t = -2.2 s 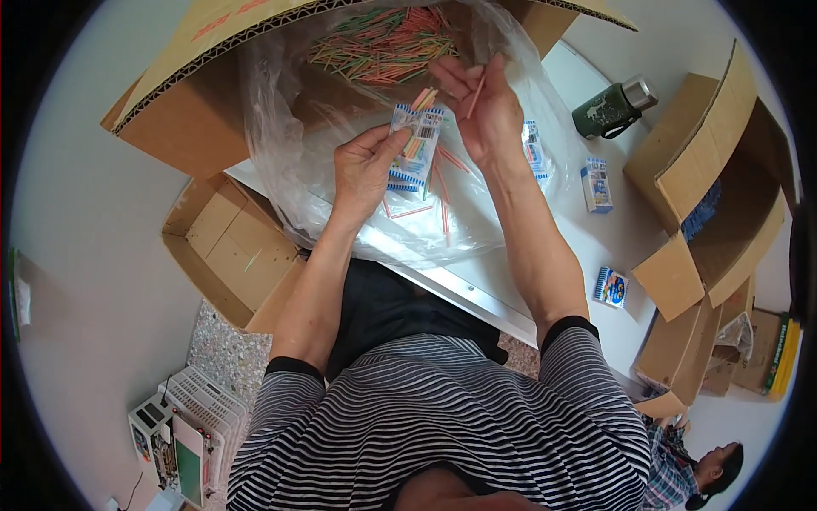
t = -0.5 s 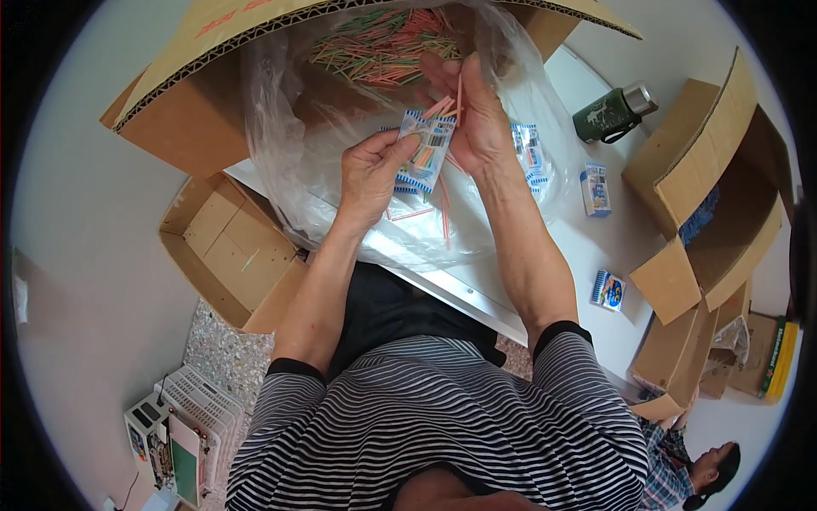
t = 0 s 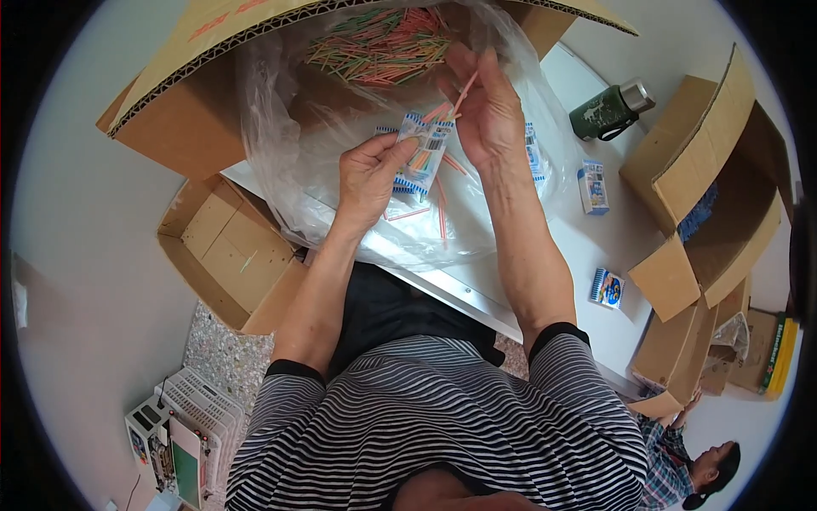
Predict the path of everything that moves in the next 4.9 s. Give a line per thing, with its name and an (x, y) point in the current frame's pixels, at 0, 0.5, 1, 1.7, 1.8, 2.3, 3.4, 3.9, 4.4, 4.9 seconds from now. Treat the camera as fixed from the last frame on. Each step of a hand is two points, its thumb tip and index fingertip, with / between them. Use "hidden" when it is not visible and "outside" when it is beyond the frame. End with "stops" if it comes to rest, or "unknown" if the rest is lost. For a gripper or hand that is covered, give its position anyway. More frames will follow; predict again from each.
blue and white plastic packet: (421, 152) (412, 146) (402, 146) (501, 161) (501, 162) (498, 169) stops
blue and white plastic packet: (401, 190) (401, 190) (401, 190) (401, 190) (397, 158) (368, 144) (334, 63) (474, 86) (367, 94) (405, 150)
bunch of pink and orange sticks: (438, 114) (417, 141) (404, 134) (503, 166) (503, 168) (499, 171) (499, 171) (499, 171) (499, 171) hidden
bunch of mostly green sticks: hidden hidden hidden hidden hidden hidden hidden (432, 137) (415, 133) (475, 103)
left hand: (410, 144)/(414, 137) (405, 139)/(410, 131) (399, 136)/(401, 124) (386, 158)/(364, 161) (390, 157)/(372, 163) (367, 147)/(357, 155) (326, 65)/(341, 67) (453, 81)/(453, 87) (345, 88)/(352, 90) (400, 137)/(404, 142)
right hand: (492, 56)/(459, 51) (435, 94)/(426, 88) (427, 144)/(425, 135) (516, 150)/(521, 147) (520, 135)/(529, 129) (386, 36)/(384, 24) (419, 48)/(415, 26) (422, 105)/(406, 126) (411, 130)/(403, 124) (476, 86)/(457, 85)

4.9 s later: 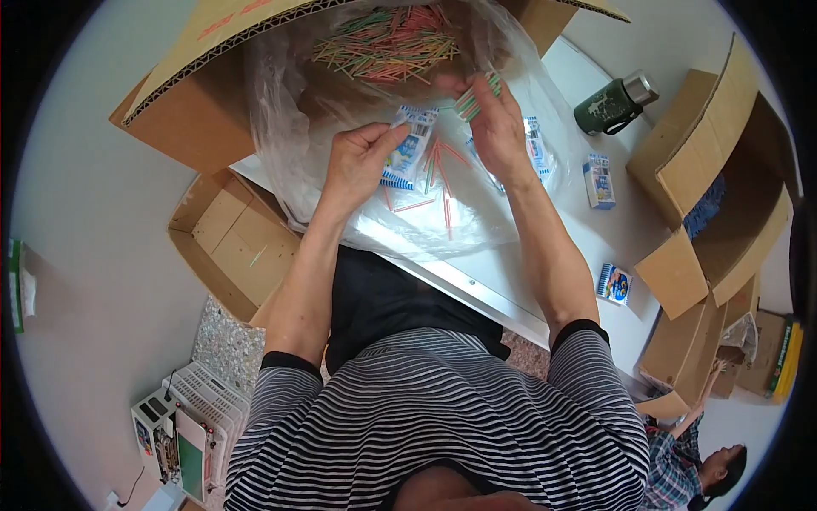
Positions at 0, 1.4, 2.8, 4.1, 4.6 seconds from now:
blue and white plastic packet: (407, 143) (431, 156) (494, 145) stops
blue and white plastic packet: (397, 183) (397, 183) (387, 140) (454, 91) (352, 77)
bunch of mostly green sticks: (477, 97) (426, 159) (487, 149) hidden hidden
bunch of mostly green sticks: hidden hidden hidden (422, 151) (464, 118)
left hand: (403, 132)/(408, 136) (414, 138)/(415, 138) (374, 146)/(372, 146) (441, 82)/(448, 88) (333, 81)/(343, 81)
right hand: (477, 81)/(459, 80) (434, 140)/(427, 137) (369, 16)/outside (409, 127)/(398, 145) (439, 123)/(431, 120)

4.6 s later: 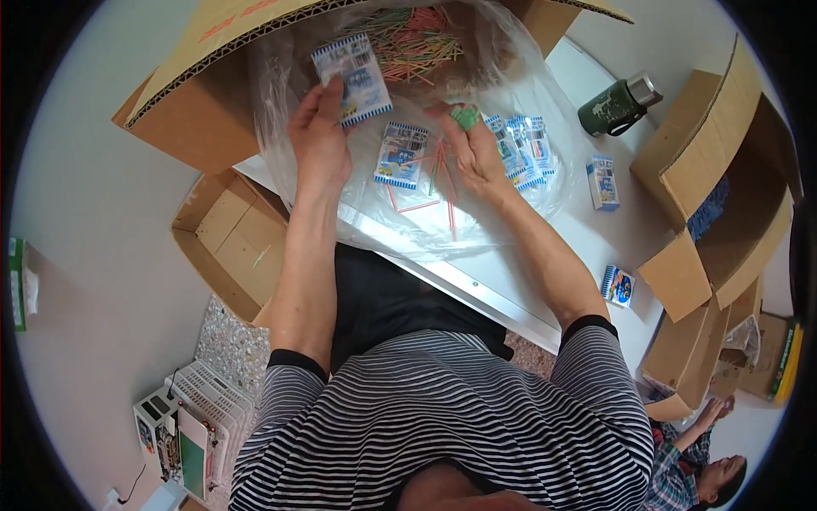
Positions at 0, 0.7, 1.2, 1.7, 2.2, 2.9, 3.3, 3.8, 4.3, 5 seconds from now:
blue and white plastic packet: (352, 79) (405, 132) (423, 150) (413, 152) (428, 160) (424, 157) (422, 155) (422, 149) (437, 130) (494, 156)
bunch of mostly green sticks: (465, 119) (483, 100) (476, 89) (476, 96) (472, 97) (461, 110) (441, 118) (427, 138) (435, 136) (503, 158)
left hand: (333, 83)/(343, 82) (399, 124)/(405, 128) (417, 146)/(419, 151) (409, 143)/(412, 144) (422, 153)/(423, 158) (417, 148)/(419, 148) (417, 147)/(418, 142) (418, 140)/(420, 134) (415, 134)/(414, 135) (384, 146)/(371, 152)
right hand: (440, 124)/(432, 121) (479, 83)/(462, 85) (487, 66)/(462, 66) (488, 76)/(465, 72) (491, 74)/(461, 70) (463, 96)/(450, 94) (441, 94)/(419, 111) (447, 80)/(407, 82) (444, 133)/(440, 124) (465, 88)/(470, 73)

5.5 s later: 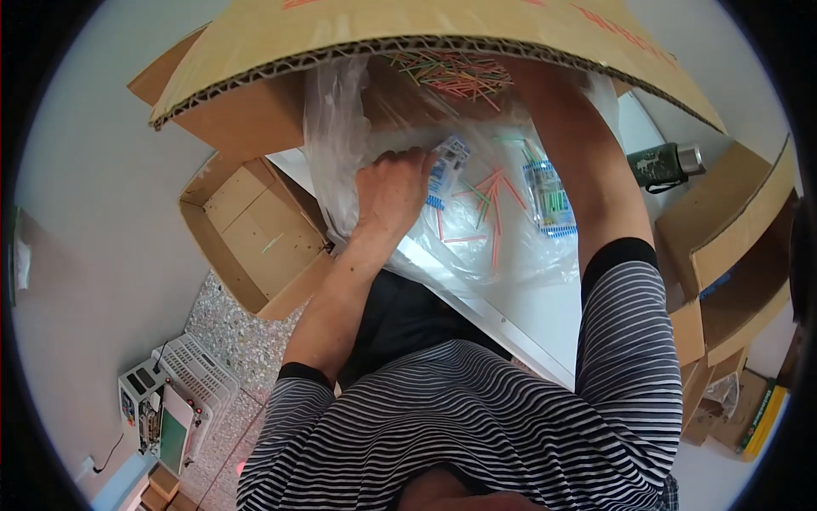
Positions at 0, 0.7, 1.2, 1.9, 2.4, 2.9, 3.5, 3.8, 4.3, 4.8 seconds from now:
blue and white plastic packet: (446, 166) (412, 121) (474, 65) (470, 80) (484, 138) (497, 172) (498, 180) stops
bunch of mostly green sticks: hidden hidden (497, 127) (495, 162) (573, 138) (588, 146) (590, 151) (591, 155) (570, 163) (548, 153)
left hand: (429, 162)/(417, 164) (403, 134)/(401, 136) (437, 44)/(453, 53) (455, 72)/(460, 82) (472, 125)/(473, 130) (482, 155)/(487, 165) (484, 165)/(485, 168) (485, 171)/(486, 169) (489, 170)/(489, 164) (486, 167)/(486, 157)
right hand: (463, 28)/(477, 5) (484, 43)/(482, 29) (479, 99)/(465, 104) (475, 141)/(463, 150) (562, 105)/(540, 105) (584, 110)/(562, 102) (584, 113)/(559, 105) (581, 115)/(555, 107) (556, 128)/(528, 128) (530, 123)/(504, 125)

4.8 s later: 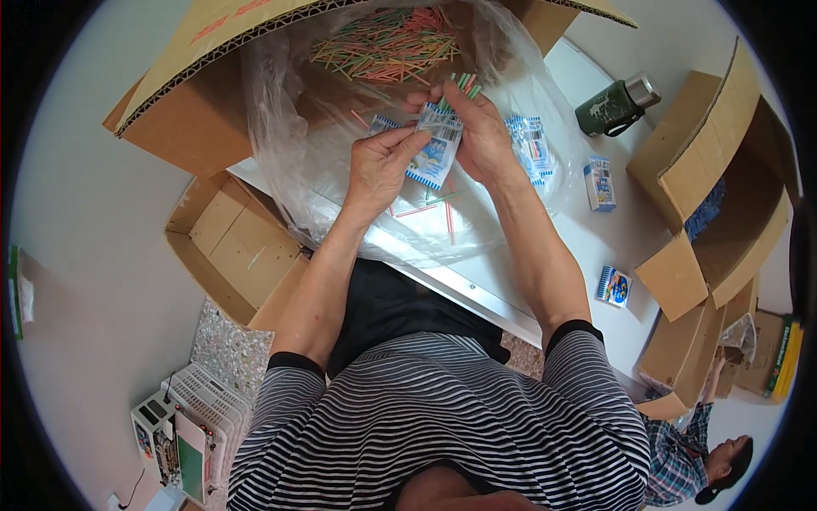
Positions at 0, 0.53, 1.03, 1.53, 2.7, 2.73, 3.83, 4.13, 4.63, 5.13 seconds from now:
blue and white plastic packet: (433, 147) (424, 141) (500, 130) (485, 174) stops
blue and white plastic packet: (384, 125) (384, 125) (384, 125) (391, 150) (330, 91) (329, 88) (366, 44) (352, 75) (382, 120) (401, 136)
bunch of mostly green sticks: (457, 98) (423, 146) (498, 135) (480, 170) stops
bunch of green and orange sticks: hidden hidden hidden hidden hidden hidden (421, 78) (429, 95) (452, 94) (457, 84)
left hand: (424, 137)/(426, 130) (417, 131)/(419, 121) (385, 137)/(362, 134) (384, 147)/(372, 152) (327, 97)/(341, 111) (324, 92)/(340, 106) (350, 33)/(357, 36) (336, 67)/(348, 68) (376, 111)/(383, 114) (400, 128)/(405, 127)
right hand: (453, 85)/(430, 93) (439, 91)/(410, 92) (497, 128)/(501, 115) (462, 91)/(461, 75) (422, 36)/(416, 20) (420, 36)/(416, 21) (406, 81)/(398, 89) (420, 100)/(415, 101) (448, 79)/(441, 78) (473, 61)/(461, 57)

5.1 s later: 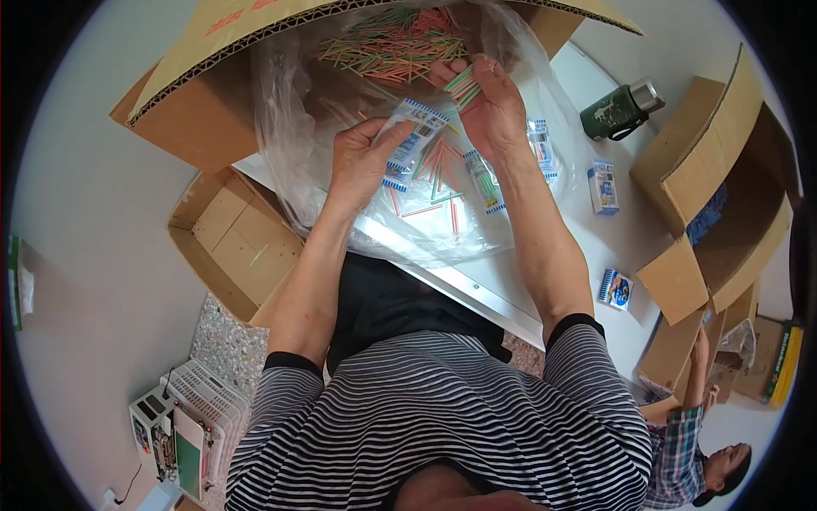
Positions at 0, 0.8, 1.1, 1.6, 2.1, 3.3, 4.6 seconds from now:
blue and white plastic packet: (410, 135) (421, 155) (428, 157) (427, 147) (429, 144) (491, 156) (496, 144)
bunch of green and orange sticks: (466, 86) (479, 89) (478, 96) (469, 101) (432, 138) (491, 159) (493, 149)
left hand: (409, 128)/(413, 127) (412, 143)/(420, 150) (420, 143)/(429, 150) (418, 136)/(429, 142) (422, 135)/(428, 128) (490, 176)/(475, 169) (495, 172)/(464, 132)
right hand: (481, 63)/(470, 59) (498, 71)/(482, 67) (493, 79)/(480, 74) (482, 86)/(465, 80) (453, 99)/(423, 88) (523, 124)/(546, 158) (490, 148)/(520, 129)

